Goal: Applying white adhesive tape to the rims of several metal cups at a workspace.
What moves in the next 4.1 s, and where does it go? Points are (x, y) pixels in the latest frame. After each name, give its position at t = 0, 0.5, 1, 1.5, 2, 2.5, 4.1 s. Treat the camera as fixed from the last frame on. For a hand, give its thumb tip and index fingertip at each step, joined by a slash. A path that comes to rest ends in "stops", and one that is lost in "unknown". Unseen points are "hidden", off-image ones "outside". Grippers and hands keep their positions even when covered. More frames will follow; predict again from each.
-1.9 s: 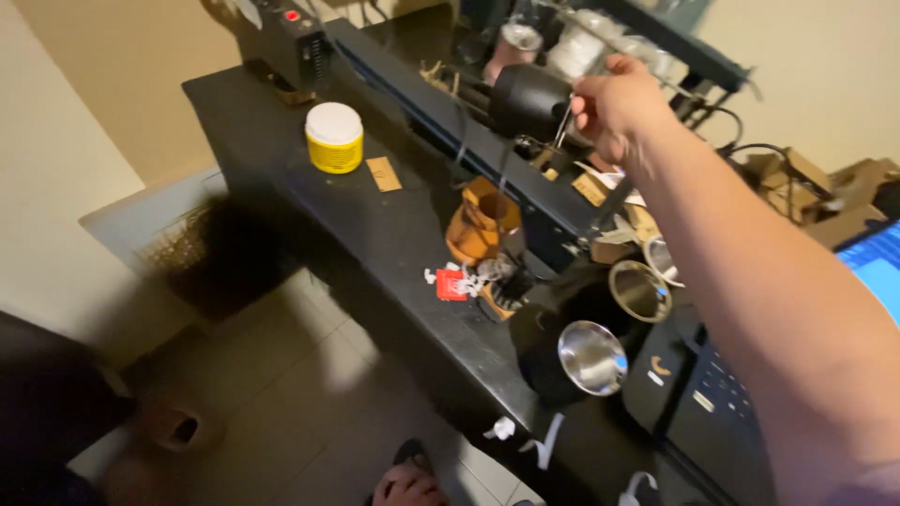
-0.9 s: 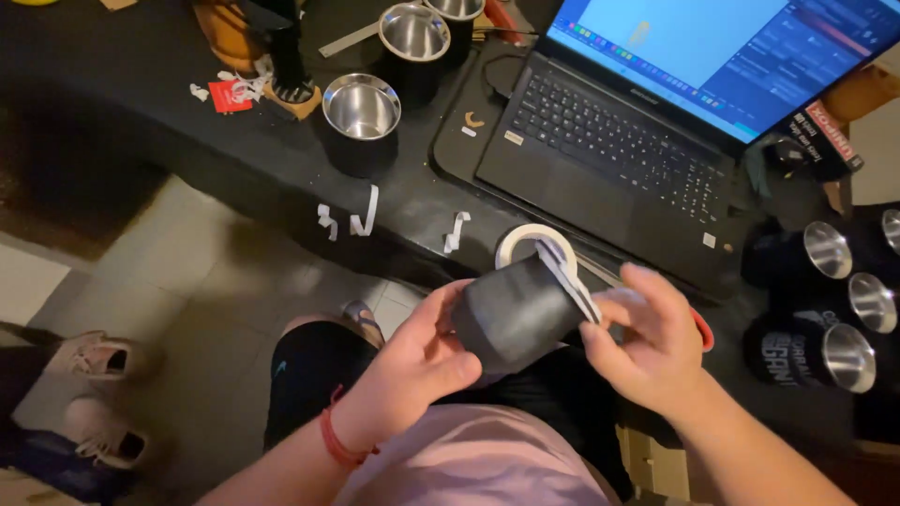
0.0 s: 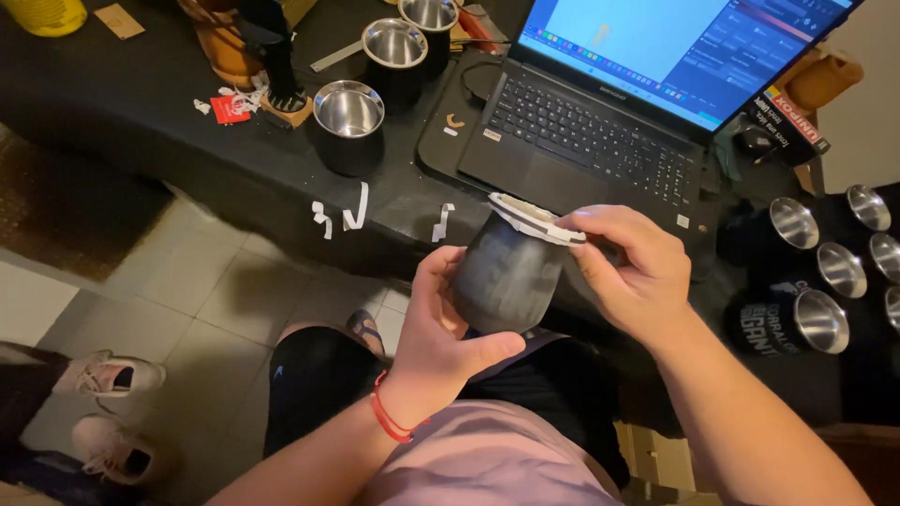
black metal cup with taped rim: (512, 267) (504, 270) (477, 190) (411, 183) (413, 171) stops
plain black metal cup: (432, 29) (432, 29) (432, 29) (432, 29) (429, 26) (450, 3) (399, 234)
thin metal ring: (537, 219) (530, 223) (495, 164) (420, 171) stops
left hand: (515, 343)/(469, 258) (495, 337)/(467, 257) (407, 341)/(410, 315) (363, 372)/(371, 356) (362, 356)/(372, 351) (365, 359)/(375, 353) (386, 285)/(336, 172)
right hand: (577, 243)/(573, 223) (559, 250)/(553, 239) (523, 199)/(514, 196) (456, 206)/(442, 187) (456, 60)/(436, 33) (458, 22)/(469, 21) (442, 201)/(432, 229)

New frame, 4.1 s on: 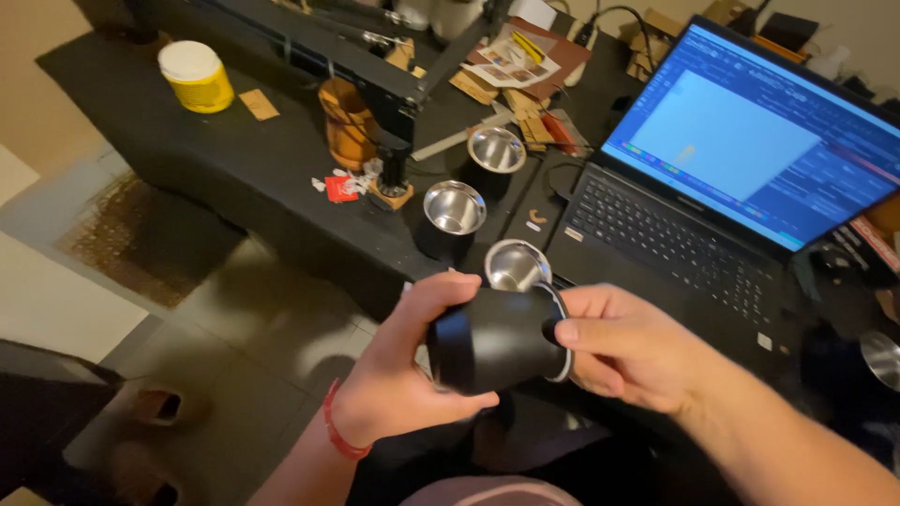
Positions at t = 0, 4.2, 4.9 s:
plain black metal cup: (499, 339) (347, 11) (347, 11)
left hand: (493, 396)/(468, 291) (408, 421)/(418, 414) (422, 418)/(423, 405)
right hand: (563, 328)/(540, 345) (740, 301)/(725, 244) (656, 356)/(683, 311)

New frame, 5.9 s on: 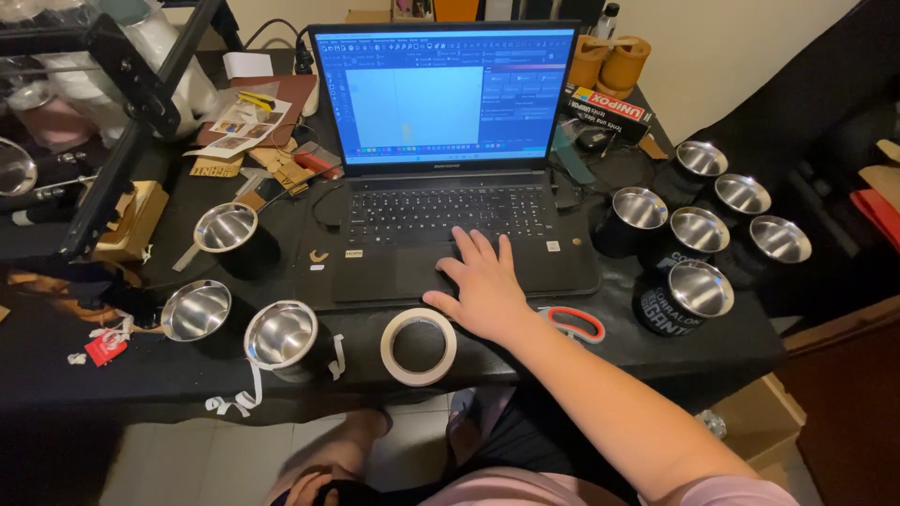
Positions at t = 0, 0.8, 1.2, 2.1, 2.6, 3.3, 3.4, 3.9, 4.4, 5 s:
thin metal ring: (281, 335) (281, 335) (281, 335) (281, 335) (278, 337) (275, 314) (271, 303) (380, 336) (450, 344) (433, 349)
roll of white tape: (419, 346) (419, 346) (419, 346) (449, 343) (451, 346) (450, 340) (449, 345) (496, 343) (545, 286) (510, 275)
scissors with red and grey handles: (540, 322) (518, 327) (557, 332) (546, 337) stops
right hand: (425, 295)/(443, 270) (534, 356)/(532, 331) (580, 362)/(577, 343) (460, 382)/(454, 368) (453, 389)/(447, 364) (406, 375)/(401, 350) (433, 380)/(429, 355) (506, 384)/(500, 367) (548, 324)/(546, 305) (516, 331)/(507, 300)

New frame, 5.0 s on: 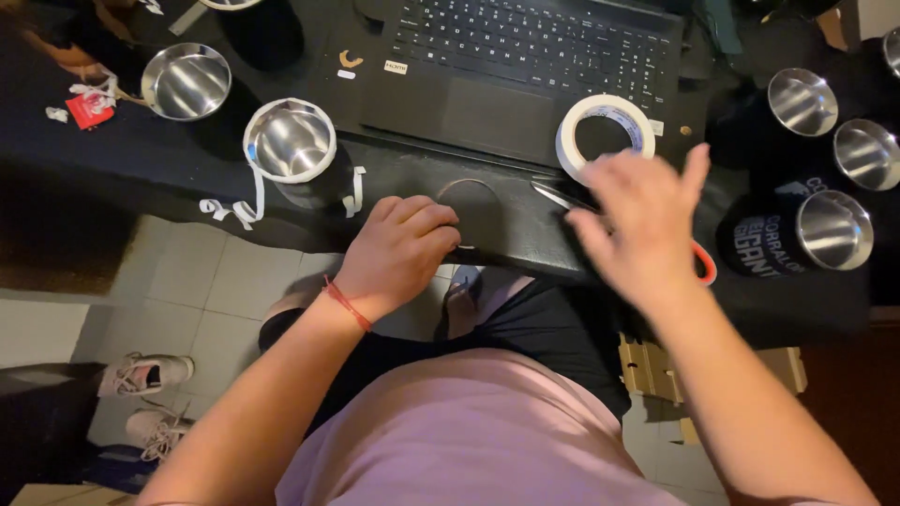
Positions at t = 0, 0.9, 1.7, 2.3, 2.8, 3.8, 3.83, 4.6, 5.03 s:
thin metal ring: (468, 214) (499, 226) (511, 240) (510, 243) (510, 245) (513, 254) (513, 254) (512, 275) (496, 302)
left hand: (453, 242)/(456, 235) (479, 250)/(487, 240) (490, 248)/(501, 245) (497, 258)/(500, 246) (495, 250)/(497, 244) (508, 275)/(508, 251) (508, 272)/(507, 252) (510, 272)/(490, 282) (497, 267)/(494, 270)
right hand: (573, 219)/(579, 178) (524, 254)/(530, 251) (528, 254)/(532, 255) (526, 256)/(530, 256) (528, 257)/(533, 256) (527, 261)/(532, 262) (527, 261)/(532, 262) (518, 270)/(525, 270) (520, 269)/(524, 274)

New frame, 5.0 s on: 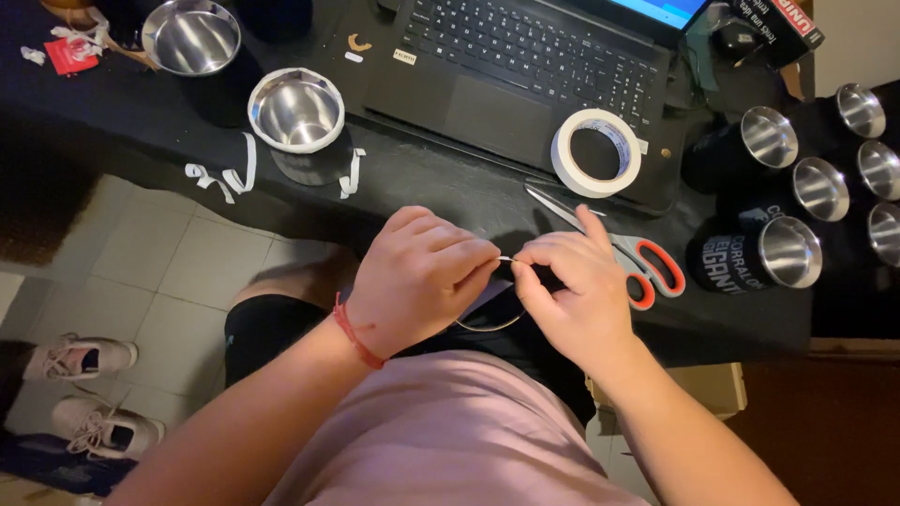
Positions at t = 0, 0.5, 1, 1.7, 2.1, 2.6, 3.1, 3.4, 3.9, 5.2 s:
black metal cup with taped rim: (301, 124) (301, 124) (301, 124) (301, 124) (301, 124) (301, 124) (301, 124) (301, 124) (301, 124) (518, 247)
thin metal ring: (488, 294) (498, 307) (496, 306) (500, 314) (499, 317) (496, 323) (469, 228) (430, 186) stops
left hand: (497, 256)/(493, 259) (498, 259)/(488, 273) (497, 261)/(484, 277) (496, 274)/(497, 275) (497, 277)/(501, 276) (502, 288)/(495, 291) (450, 260)/(456, 279) (418, 209)/(431, 221) (347, 170)/(299, 65) (478, 223)/(486, 198)
right hand: (516, 262)/(519, 268) (516, 264)/(515, 268) (512, 265)/(516, 264) (517, 275)/(517, 275) (517, 277)/(516, 277) (512, 283)/(512, 285) (491, 288)/(486, 272) (489, 275)/(486, 264) (499, 274)/(494, 262) (579, 307)/(490, 189)

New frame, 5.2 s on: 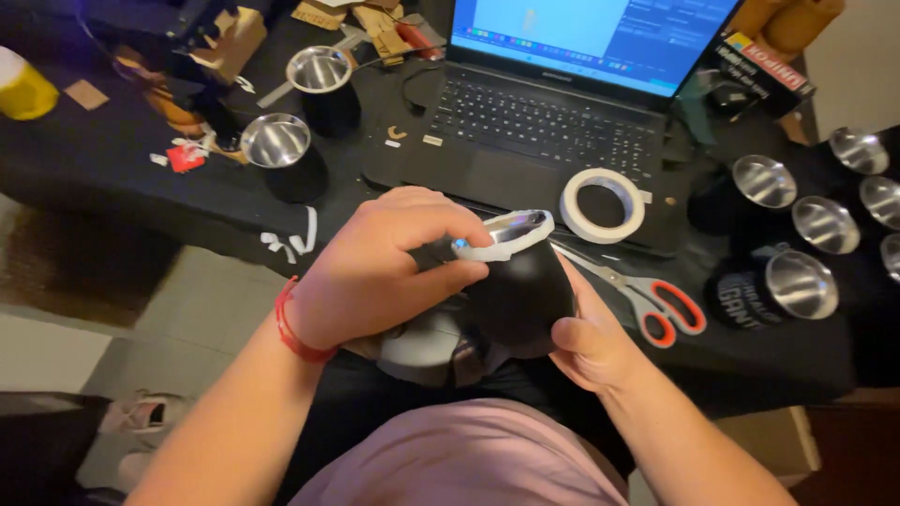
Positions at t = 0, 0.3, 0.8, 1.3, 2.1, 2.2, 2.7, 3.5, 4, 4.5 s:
black metal cup with taped rim: (517, 285) (537, 280) (530, 285) (621, 322) (550, 321) (543, 314) (542, 307) (538, 315) (517, 328) (491, 373)
strip of white tape: (487, 253) (530, 244) (497, 225) (384, 173) (341, 201) (343, 215) (343, 215) (343, 215) (343, 215) hidden
curled strip of white tape: hidden hidden hidden hidden hidden hidden (542, 300) (539, 305) (462, 299) (391, 195)
left hand: (483, 267)/(487, 248) (499, 253)/(508, 259) (457, 209)/(472, 208) (367, 181)/(379, 182) (397, 268)/(382, 220) (437, 284)/(427, 246) (512, 304)/(513, 309) (503, 310)/(520, 300) (501, 305)/(504, 312) (361, 175)/(372, 171)
right hand: (561, 327)/(496, 241) (552, 340)/(542, 255) (555, 325)/(521, 255) (680, 392)/(616, 293) (579, 384)/(564, 290) (566, 372)/(551, 288) (530, 367)/(569, 285) (524, 372)/(569, 291) (521, 385)/(551, 295) (508, 421)/(509, 344)

